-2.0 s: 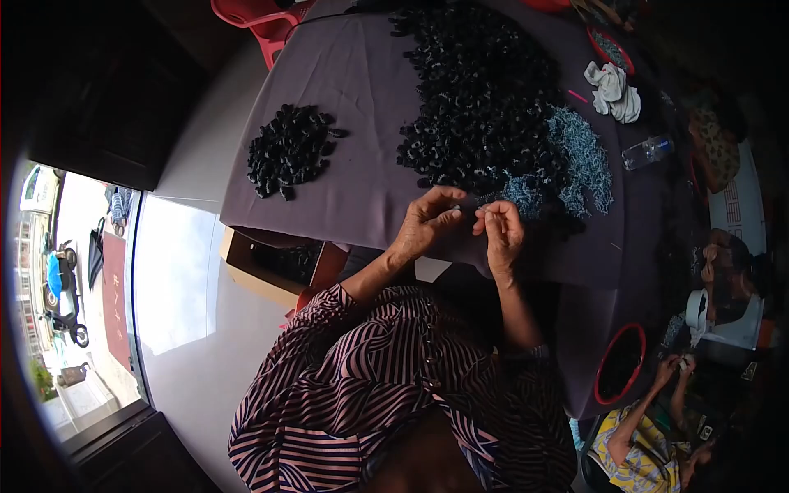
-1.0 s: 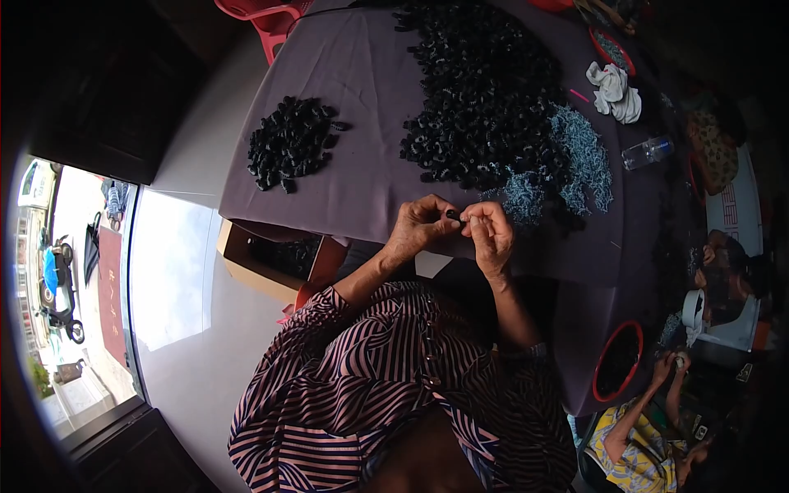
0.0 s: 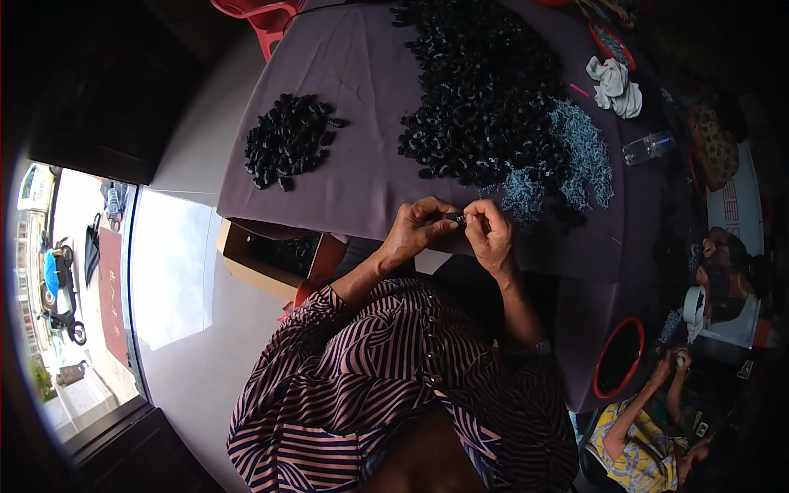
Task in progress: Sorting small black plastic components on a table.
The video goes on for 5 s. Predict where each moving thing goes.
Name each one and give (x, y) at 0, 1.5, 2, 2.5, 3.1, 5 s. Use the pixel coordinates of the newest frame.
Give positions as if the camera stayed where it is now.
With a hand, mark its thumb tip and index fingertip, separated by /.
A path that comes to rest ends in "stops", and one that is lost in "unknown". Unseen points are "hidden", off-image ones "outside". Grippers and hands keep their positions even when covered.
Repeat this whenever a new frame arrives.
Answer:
right hand: (478, 229)/(478, 226) (473, 213)/(469, 204) (464, 187)/(462, 171) (448, 179)/(456, 173) (480, 213)/(481, 201) (484, 228)/(481, 222)

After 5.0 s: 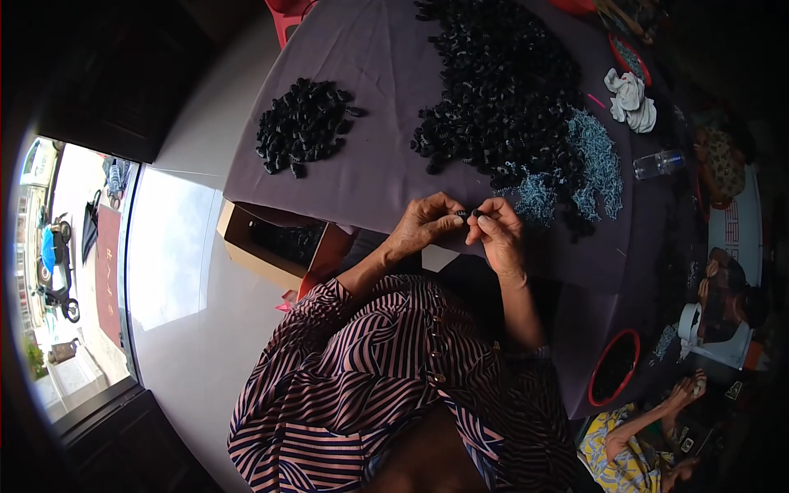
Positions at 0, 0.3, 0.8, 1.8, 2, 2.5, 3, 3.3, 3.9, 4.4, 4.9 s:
small black plastic clip half: (476, 213) (482, 211) (472, 214) (467, 218) (465, 218) (466, 220) (462, 224) (464, 224) (460, 217) (456, 212) (455, 208)
right hand: (492, 229)/(490, 223) (495, 228)/(495, 221) (488, 226)/(487, 223) (481, 228)/(477, 228) (480, 226)/(476, 228) (480, 232)/(477, 243) (475, 236)/(484, 243) (475, 238)/(483, 242) (459, 240)/(473, 234) (460, 235)/(471, 233) (479, 230)/(493, 221)

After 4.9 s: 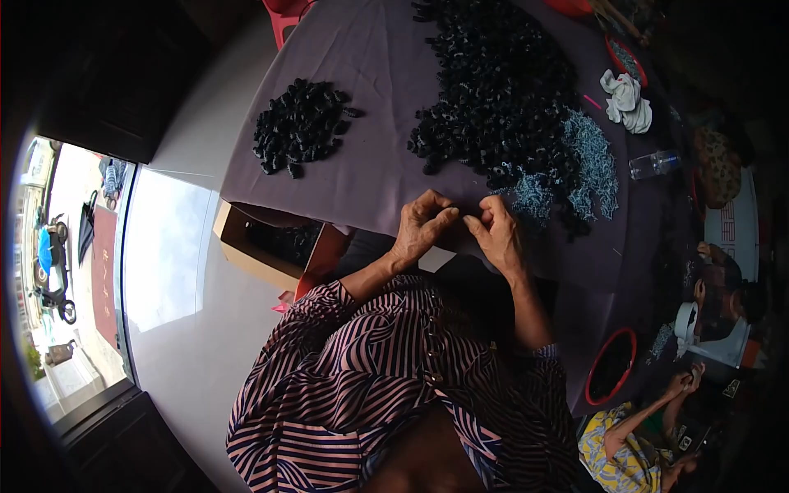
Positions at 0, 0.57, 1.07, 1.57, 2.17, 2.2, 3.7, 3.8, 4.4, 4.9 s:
small black plastic clip half: hidden hidden hidden hidden (445, 206) (446, 206) (469, 240) (469, 238) (458, 217) (452, 210)
tiny light blue spring: hidden hidden (484, 189) (482, 190) (466, 201) (463, 203) hidden hidden hidden hidden
left hand: (464, 223)/(460, 225) (346, 159)/(344, 153) (370, 162)/(366, 149) (433, 188)/(426, 178) (447, 216)/(450, 213) (448, 218)/(452, 215) (474, 256)/(477, 250) (475, 256)/(478, 250) (464, 231)/(466, 228) (458, 222)/(460, 220)
right hand: (480, 230)/(494, 221) (493, 206)/(500, 208) (496, 204)/(499, 199) (492, 205)/(498, 203) (482, 215)/(480, 207) (478, 215)/(477, 209) (434, 162)/(436, 156) (435, 162)/(440, 158) (485, 214)/(484, 204) (483, 222)/(480, 220)

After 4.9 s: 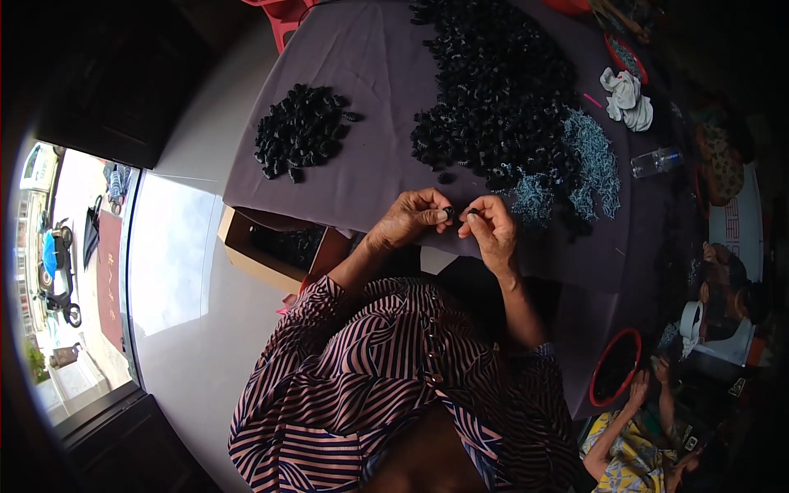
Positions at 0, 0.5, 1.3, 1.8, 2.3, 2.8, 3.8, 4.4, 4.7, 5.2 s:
small black plastic clip half: (449, 213) (452, 214) (455, 222) (456, 227) (457, 220) (453, 224) (456, 212) stops
small black plastic clip half: (472, 213) (466, 213) (461, 222) (461, 227) (461, 219) (458, 223) (461, 211) (461, 221) (462, 218) (456, 220)
left hand: (455, 225)/(458, 223) (457, 227)/(458, 224) (463, 236)/(465, 233) (462, 243)/(463, 241) (462, 237)/(459, 234) (460, 241)/(457, 238) (460, 225)/(458, 225) stops
right hand: (480, 224)/(477, 223) (483, 221)/(482, 222) (475, 231)/(474, 238) (474, 238)/(474, 245) (472, 230)/(476, 231) (473, 231)/(478, 232) (458, 237)/(474, 224) (461, 232)/(476, 228) (460, 233)/(475, 227) (461, 233)/(472, 234)

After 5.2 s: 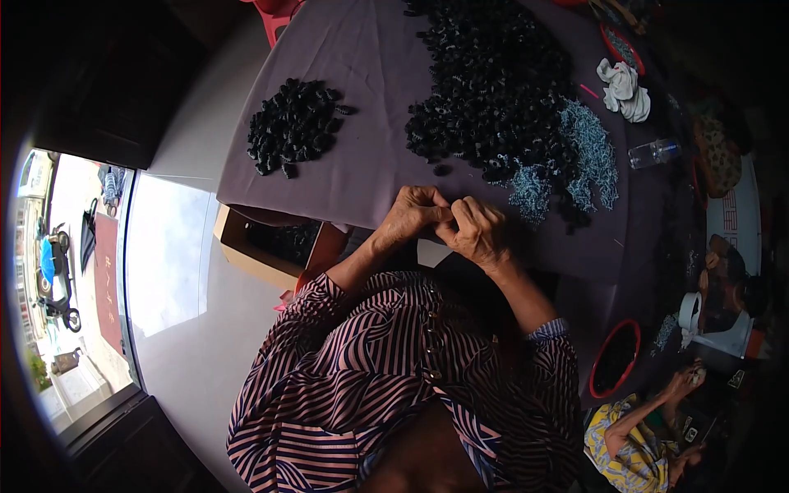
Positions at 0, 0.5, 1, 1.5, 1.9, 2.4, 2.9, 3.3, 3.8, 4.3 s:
small black plastic clip half: (450, 212) (453, 206) (406, 187) (361, 169) (327, 158) stops
small black plastic clip half: (452, 214) (456, 205) (409, 184) (363, 167) (330, 155) stops
small black plastic clip half: hidden hidden hidden hidden hidden hidden hidden (438, 175) (448, 189) (450, 195)
tiny light blue spring: hidden hidden hidden hidden hidden hidden (483, 174) (493, 183) (453, 187) (452, 191)
left hand: (455, 222)/(452, 224) (461, 220)/(457, 220) (426, 206)/(422, 198) (331, 165)/(334, 147) (459, 204)/(460, 191) (457, 210)/(464, 196) (441, 176)/(436, 166) (443, 186)/(444, 182) (456, 200)/(457, 196) (460, 206)/(461, 204)
right hand: (458, 227)/(469, 227) (500, 208)/(503, 204) (500, 193)/(504, 191) (494, 194)/(493, 186) (490, 198)/(490, 192) (501, 190)/(501, 181) (495, 188)/(498, 182) (504, 194)/(502, 187) (469, 197)/(467, 190) (472, 205)/(467, 197)

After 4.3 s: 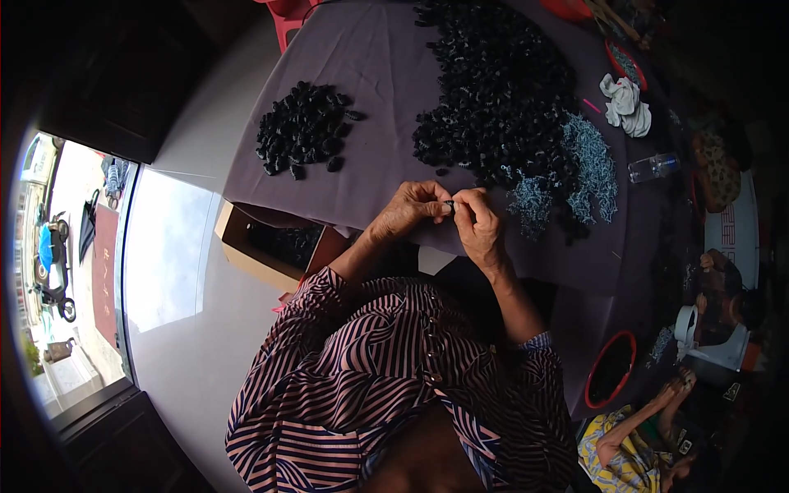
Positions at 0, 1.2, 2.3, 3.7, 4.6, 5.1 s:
small black plastic clip half: hidden (470, 174) (461, 207) (461, 211) (460, 205) (459, 200)
right hand: (470, 218)/(465, 210) (480, 182)/(476, 177) (471, 215)/(470, 222) (473, 222)/(474, 233) (471, 221)/(477, 222) (471, 216)/(475, 215)

